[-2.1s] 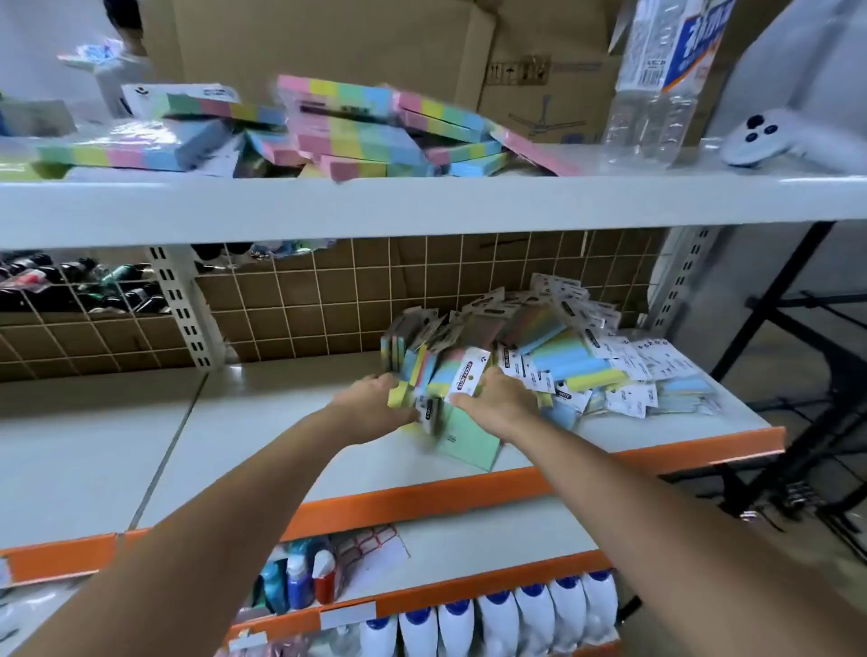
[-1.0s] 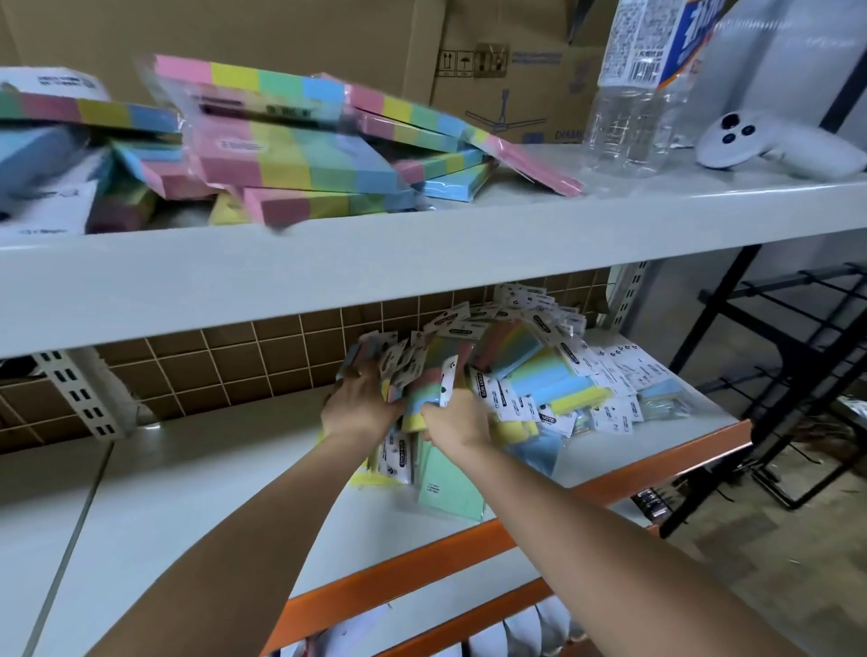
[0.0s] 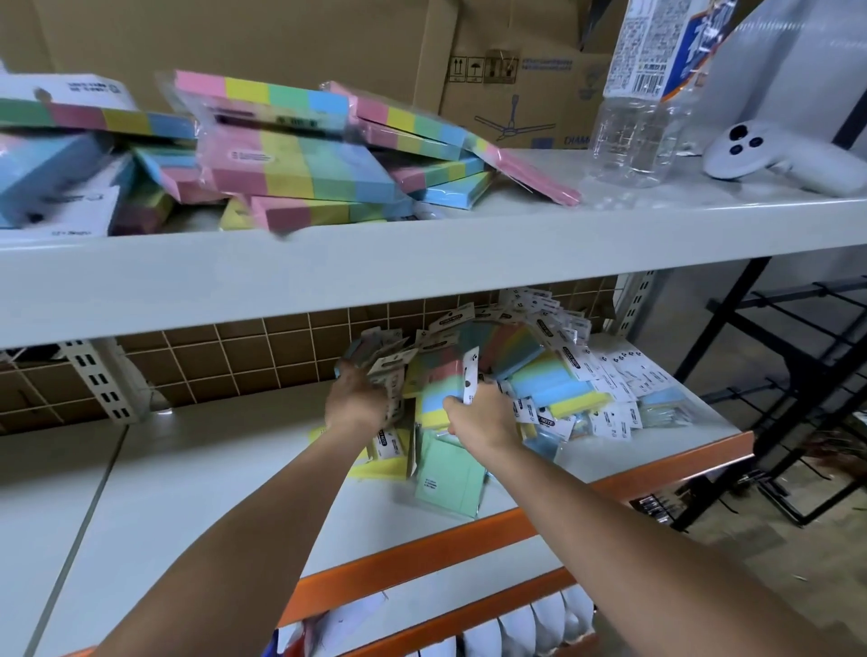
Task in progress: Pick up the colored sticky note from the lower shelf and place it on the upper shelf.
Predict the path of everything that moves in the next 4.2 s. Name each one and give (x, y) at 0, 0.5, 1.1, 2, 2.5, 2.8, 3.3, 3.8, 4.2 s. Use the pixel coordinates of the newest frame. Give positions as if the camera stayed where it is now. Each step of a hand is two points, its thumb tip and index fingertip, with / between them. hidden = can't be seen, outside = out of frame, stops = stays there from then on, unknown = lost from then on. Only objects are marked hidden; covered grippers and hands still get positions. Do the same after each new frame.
bunch of striped sticky note packs: (444, 387) (415, 392) (388, 401) (409, 420) (454, 421) (438, 436) (342, 508) (184, 555) (70, 557)
left hand: (366, 392)/(349, 371) (355, 378)/(339, 380) (385, 400)/(366, 395) (381, 435)/(368, 404) (415, 429)/(400, 428) (417, 445)/(414, 465) (304, 554)/(306, 551) (124, 608)/(136, 589) outside/(5, 607)
right hand: (452, 402)/(465, 414) (430, 401)/(435, 412) (365, 427)/(382, 385) (426, 431)/(431, 409) (475, 429)/(503, 401) (453, 459)/(460, 429) (339, 555)/(383, 477) (214, 581)/(212, 536) (62, 593)/(83, 550)

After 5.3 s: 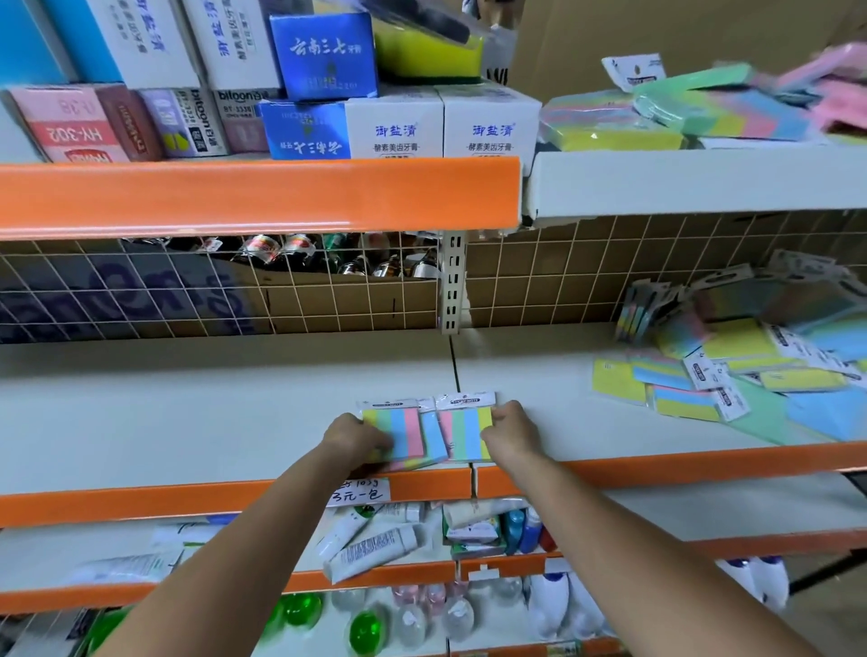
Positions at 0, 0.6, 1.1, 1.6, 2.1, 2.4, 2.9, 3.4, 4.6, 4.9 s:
bunch of striped sticky note packs: hidden hidden hidden hidden hidden hidden hidden (658, 298) (654, 313) (640, 309)
left hand: (391, 442)/(374, 442) (376, 435)/(363, 422) (408, 404)/(397, 389) (551, 400)/(531, 388) (645, 385)/(615, 366) (650, 391)/(630, 358) (649, 376)/(660, 347) (660, 343)/(682, 307) (648, 311)/(639, 308) (635, 312)/(638, 310)
right hand: (493, 432)/(492, 415) (476, 447)/(471, 421) (498, 437)/(489, 418) (598, 411)/(596, 398) (690, 382)/(688, 364) (677, 387)/(672, 356) (693, 367)/(672, 370) (705, 331)/(702, 340) (726, 326)/(717, 320) (736, 329)/(728, 298)

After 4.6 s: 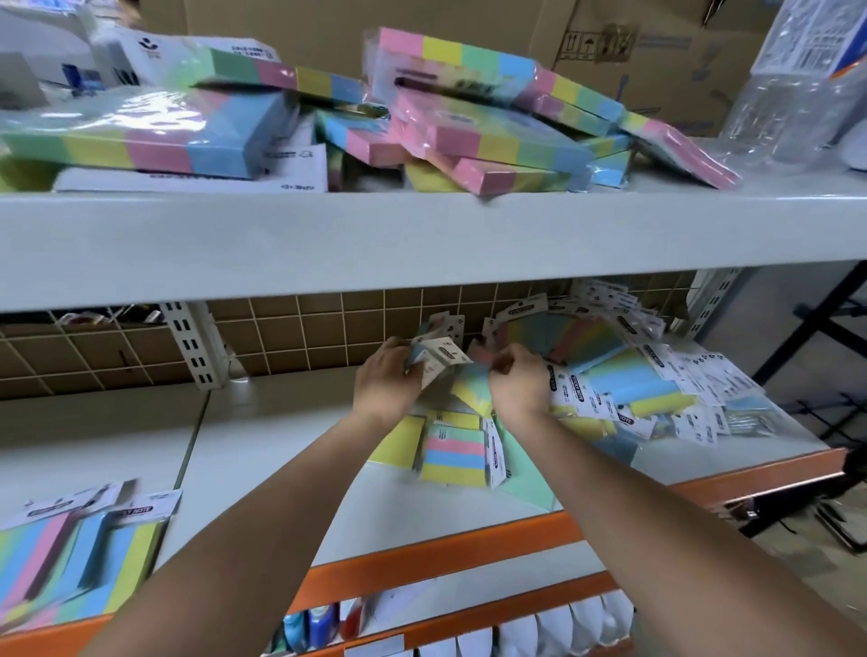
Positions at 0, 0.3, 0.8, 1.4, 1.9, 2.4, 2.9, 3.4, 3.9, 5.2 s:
bunch of striped sticky note packs: (433, 358) (411, 356) (370, 366) (360, 403) (256, 434) (110, 479) outside (15, 556) (42, 557) (28, 567)
pair of striped sticky note packs: hidden (479, 371) (434, 366) (430, 353) stops
left hand: (415, 359)/(413, 353) (394, 363)/(402, 359) (347, 375)/(356, 359) (351, 371)/(320, 352) (224, 443)/(230, 455) (68, 499)/(75, 501) outside outside outside (351, 479)/(340, 432)
right hand: (500, 372)/(494, 365) (502, 379)/(500, 340) (457, 380)/(453, 347) (343, 442)/(357, 389) (229, 461)/(259, 441) (100, 494)/(111, 494) outside (93, 543)/(124, 486) (103, 550)/(150, 493) (423, 480)/(436, 445)

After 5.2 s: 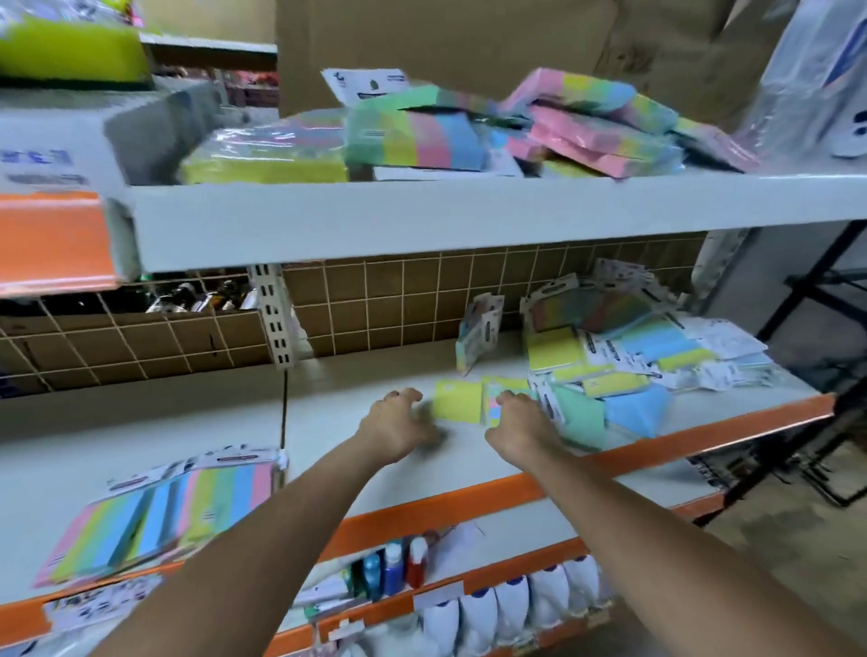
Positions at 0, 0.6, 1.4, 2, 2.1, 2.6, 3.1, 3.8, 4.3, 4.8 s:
striped sticky note pack with white tag: (507, 398) (502, 407) (499, 379) (469, 386) (474, 388) (479, 409) (473, 394) (455, 415) (458, 410) (430, 410)
yellow sticky note pack: (457, 401) (473, 402) (455, 379) (443, 365) (442, 366) (452, 390) (442, 374) (431, 382) (448, 379) (445, 388)
left hand: (439, 428)/(420, 394) (488, 436)/(473, 376) (456, 382)/(443, 391) (450, 369)/(453, 380) (449, 366)/(445, 383) (445, 385)/(439, 384) (458, 383)/(454, 378) (443, 384)/(430, 383) (437, 392)/(438, 394) (406, 394)/(411, 393)
right hand: (498, 427)/(501, 401) (519, 431)/(514, 375) (498, 406)/(508, 371) (476, 416)/(476, 369) (482, 416)/(479, 365) (495, 426)/(478, 376) (471, 408)/(467, 353) (484, 349)/(448, 317) (473, 334)/(474, 328) (459, 317)/(481, 319)

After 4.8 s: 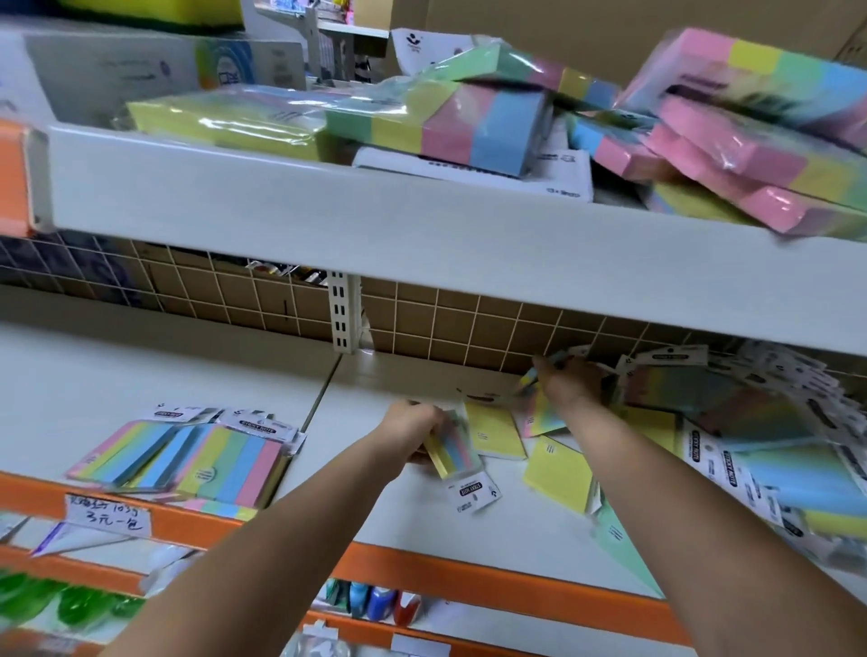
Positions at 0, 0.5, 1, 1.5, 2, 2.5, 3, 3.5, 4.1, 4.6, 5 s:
striped sticky note pack with white tag: (455, 454) (434, 439) (460, 448) (369, 448) (202, 481) (147, 449) (166, 446) (161, 447) hidden hidden hidden
pair of striped sticky note packs: (547, 396) (552, 398) (572, 423) (426, 419) (260, 389) (241, 444) (245, 455) stops
left hand: (435, 425)/(443, 426) (416, 401)/(417, 407) (442, 413)/(436, 409) (343, 431)/(357, 417) (192, 423)/(198, 410) (130, 419)/(131, 419) (145, 406)/(161, 406) (141, 402)/(142, 401) (239, 393)/(233, 372) (479, 426)/(470, 430) (561, 408)/(543, 422)
right hand: (533, 356)/(562, 365) (572, 371)/(593, 375) (598, 406)/(601, 401) (447, 412)/(443, 408) (275, 391)/(288, 383) (253, 458)/(259, 441) (250, 469)/(277, 422) (247, 445)/(274, 420) (321, 467)/(352, 439) (569, 476)/(572, 460) (693, 473)/(687, 461)

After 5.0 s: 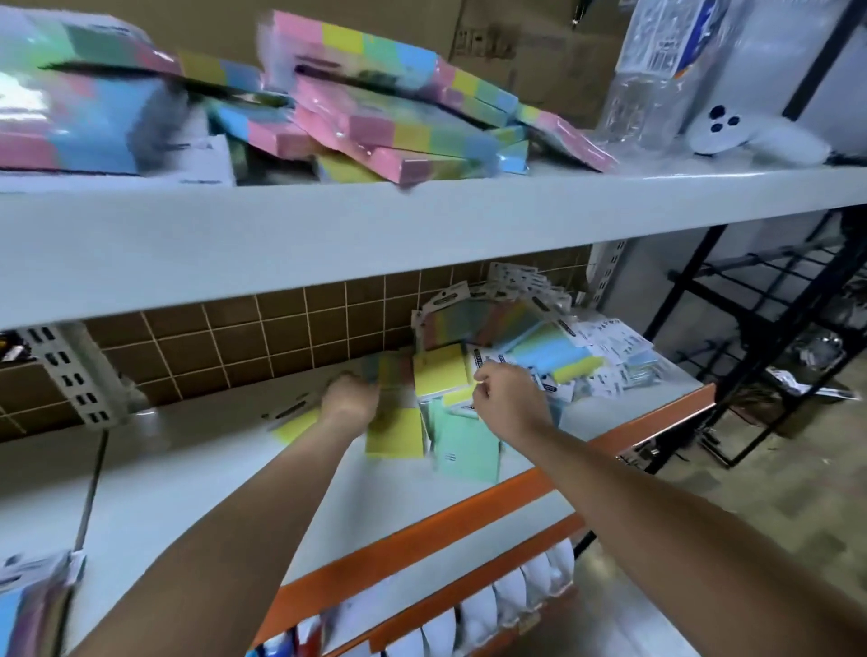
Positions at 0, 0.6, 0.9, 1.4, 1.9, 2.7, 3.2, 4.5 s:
striped sticky note pack: (387, 368) (387, 368) (387, 365) (379, 351) (365, 352) (351, 366) (325, 379) outside
striped sticky note pack: (448, 321) (448, 321) (448, 323) (445, 323) (427, 314) (384, 367) (359, 381) (21, 510)
bunch of striped sticky note packs: (504, 321) (504, 321) (504, 321) (504, 321) (504, 321) (464, 320) (463, 317) (133, 451)
left hand: (375, 377)/(366, 397) (401, 376)/(351, 373) (389, 381)/(355, 372) (385, 369)/(369, 369) (359, 368)/(355, 360) (367, 381)/(359, 375) (341, 391)/(332, 382) outside
right hand: (481, 382)/(477, 375) (457, 327)/(491, 309) (444, 325)/(499, 300) (468, 327)/(503, 305) (451, 326)/(445, 323) (457, 334)/(483, 322) (481, 313)/(499, 304) (166, 430)/(182, 438)

